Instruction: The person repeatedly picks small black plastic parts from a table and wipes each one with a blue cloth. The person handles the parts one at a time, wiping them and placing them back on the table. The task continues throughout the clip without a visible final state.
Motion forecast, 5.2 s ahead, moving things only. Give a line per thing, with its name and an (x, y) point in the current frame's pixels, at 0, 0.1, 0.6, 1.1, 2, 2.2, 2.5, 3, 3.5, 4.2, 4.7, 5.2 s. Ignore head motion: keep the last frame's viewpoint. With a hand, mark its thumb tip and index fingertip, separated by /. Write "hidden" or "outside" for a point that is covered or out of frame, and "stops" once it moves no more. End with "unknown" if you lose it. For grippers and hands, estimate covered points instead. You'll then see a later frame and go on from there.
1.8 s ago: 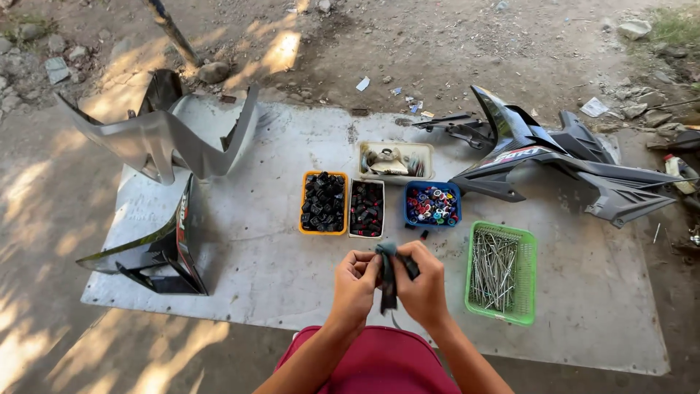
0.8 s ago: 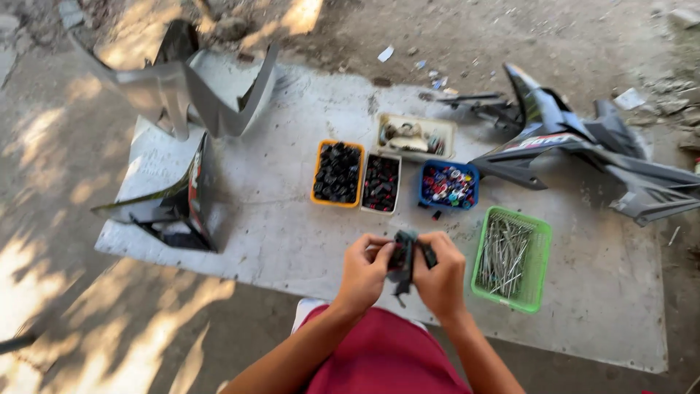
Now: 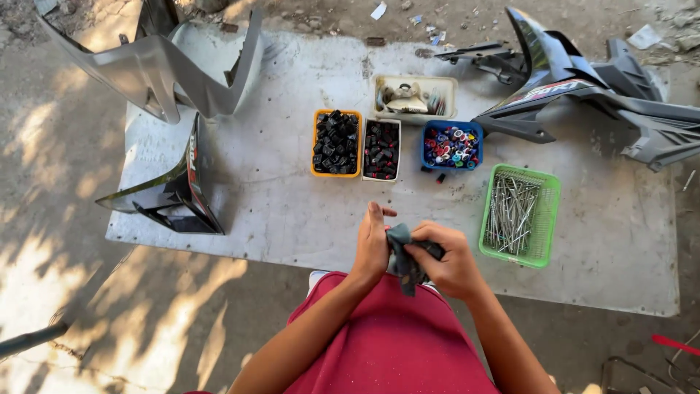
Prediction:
blue cloth: (407, 254) (408, 246) (373, 249) (376, 245) (398, 232) (406, 225) (401, 234) (397, 240) (390, 260) (399, 258) (401, 258) (391, 250)
small black plastic part: (441, 178) (441, 178) (441, 178) (441, 178) (400, 188) (392, 202) (380, 217) (374, 236) (360, 250) (363, 259) (371, 257) (370, 230)
left hand: (370, 204)/(395, 216) (391, 210)/(405, 217) (372, 202)/(384, 217) (373, 138)/(365, 136) (411, 202)/(404, 199) (389, 222)/(395, 219) (378, 239)/(387, 234) (382, 246)/(387, 237) (393, 269)/(396, 241) (382, 262)/(391, 243) (385, 264)/(388, 248) (388, 241)/(383, 230)
right hand: (404, 249)/(408, 247) (405, 240)/(408, 240) (377, 242)/(374, 239) (392, 243)/(392, 241) (418, 226)/(414, 225) (410, 230)/(412, 225) (410, 240)/(410, 235) (408, 234)/(400, 237) (402, 249)/(390, 250) (417, 248)/(402, 244) (415, 246)/(400, 240) (400, 232)/(395, 225)

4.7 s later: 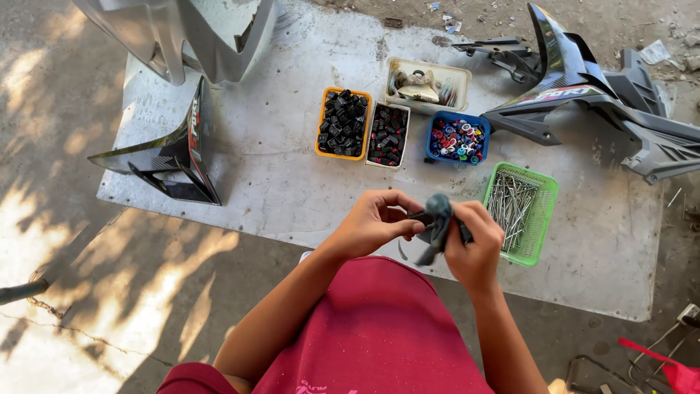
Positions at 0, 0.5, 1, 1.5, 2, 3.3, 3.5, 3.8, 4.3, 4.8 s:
blue cloth: (436, 224) (420, 216) (382, 218) (396, 207) (397, 210) (391, 212) (401, 204) (404, 199) (414, 197) (404, 206)
small black plastic part: (419, 219) (414, 198) (375, 175) hidden hidden hidden hidden hidden hidden hidden
small black plastic part: (429, 161) (429, 161) (429, 161) (429, 161) (429, 161) (410, 160) (394, 177) (394, 182) (393, 195) (389, 190)
left hand: (419, 229)/(423, 213) (420, 206)/(415, 194) (377, 180)/(374, 177) (383, 97)/(385, 92) (390, 106)/(384, 105) (409, 155)/(410, 157) (402, 175)/(399, 171) (395, 200)/(401, 195) (387, 193)/(396, 185) (384, 193)/(394, 183)
right hand: (452, 213)/(438, 206) (431, 199)/(427, 190) (389, 207)/(383, 201) (405, 203)/(401, 201) (402, 208)/(397, 206) (399, 212)/(395, 212) (413, 206)/(410, 203) (408, 206)/(410, 194) (422, 197)/(426, 190) (412, 201)/(406, 194)

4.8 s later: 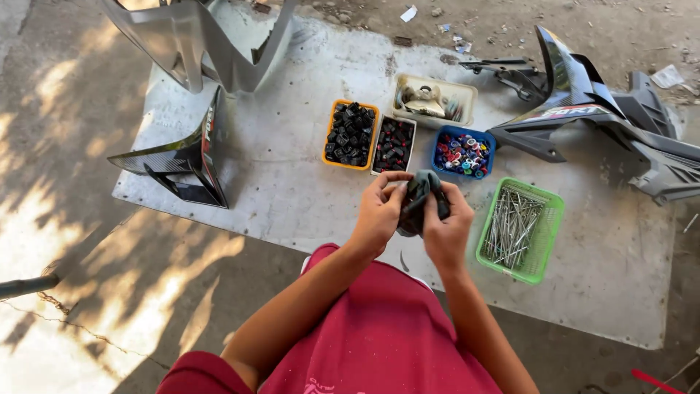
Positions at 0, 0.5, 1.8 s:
blue cloth: (421, 198) (436, 208) (436, 239)
small black plastic part: (407, 187) (416, 187) (388, 185)
left hand: (403, 187)/(412, 178) (419, 188)/(423, 189) (395, 180)/(391, 188)
right hand: (428, 194)/(423, 187) (442, 191)/(439, 194) (433, 227)/(435, 231)

